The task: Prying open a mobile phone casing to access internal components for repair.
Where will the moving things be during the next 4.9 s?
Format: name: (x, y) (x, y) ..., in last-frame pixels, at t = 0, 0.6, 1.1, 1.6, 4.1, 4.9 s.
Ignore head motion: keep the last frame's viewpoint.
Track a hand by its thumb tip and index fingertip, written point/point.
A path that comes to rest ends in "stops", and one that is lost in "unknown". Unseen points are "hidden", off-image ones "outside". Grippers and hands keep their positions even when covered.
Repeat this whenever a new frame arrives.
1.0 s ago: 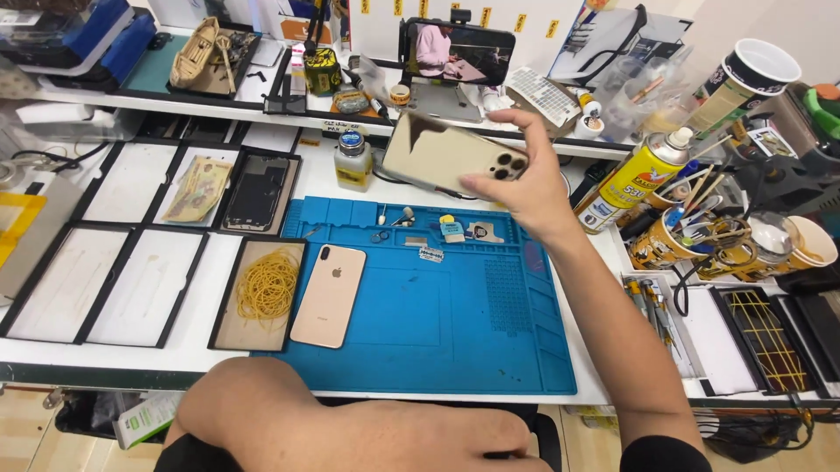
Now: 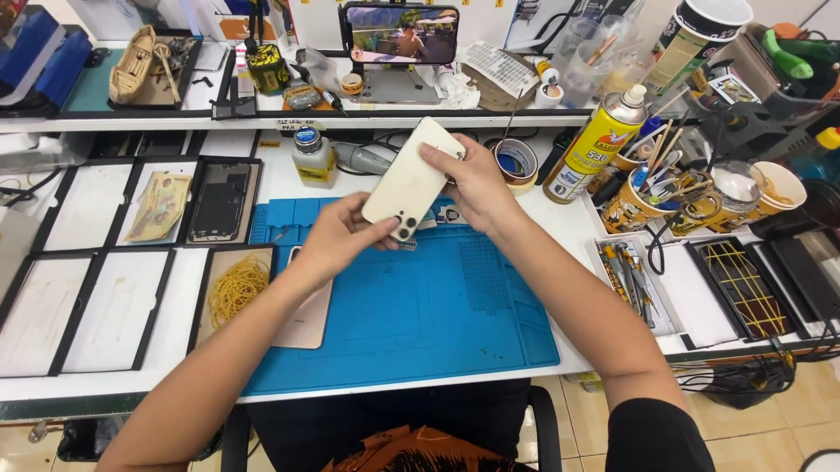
cream iPhone with broken back glass: (412, 181) (398, 228) (386, 239) (394, 237) (401, 265) (404, 297)
left hand: (397, 226)/(393, 204) (361, 187)/(369, 200) (387, 230)/(375, 199) (404, 248)/(404, 224) (396, 255)/(403, 241) (319, 205)/(326, 195)
right hand: (419, 150)/(428, 139) (412, 232)/(401, 214) (404, 234)/(405, 228) (472, 430)/(507, 450) (583, 303)/(597, 290) (406, 287)/(390, 280)

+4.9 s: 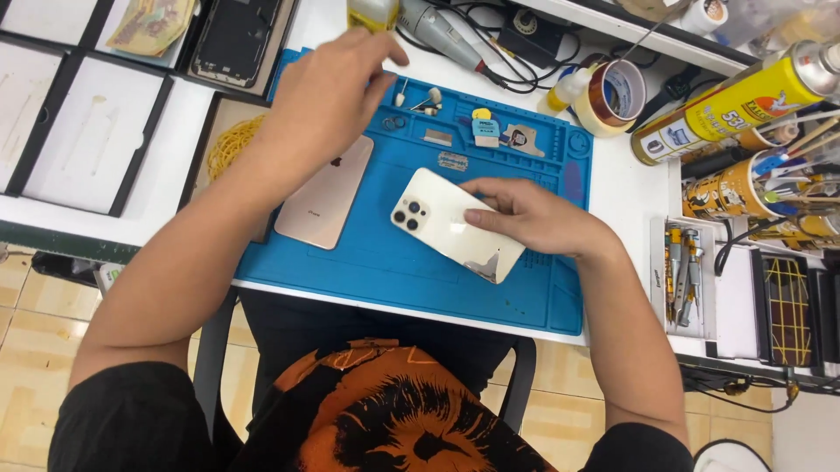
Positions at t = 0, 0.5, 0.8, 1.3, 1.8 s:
cream iPhone with broken back glass: (457, 226) (489, 175) (463, 193) (454, 204) (455, 209)
left hand: (385, 74)/(397, 63) (372, 127)/(346, 121) (380, 134)/(356, 111) (418, 127)/(415, 113) (381, 150)/(342, 105)
right hand: (467, 216)/(443, 200) (504, 166)/(493, 152) (478, 179)/(459, 163) (461, 187)/(457, 173) (465, 193)/(461, 188)

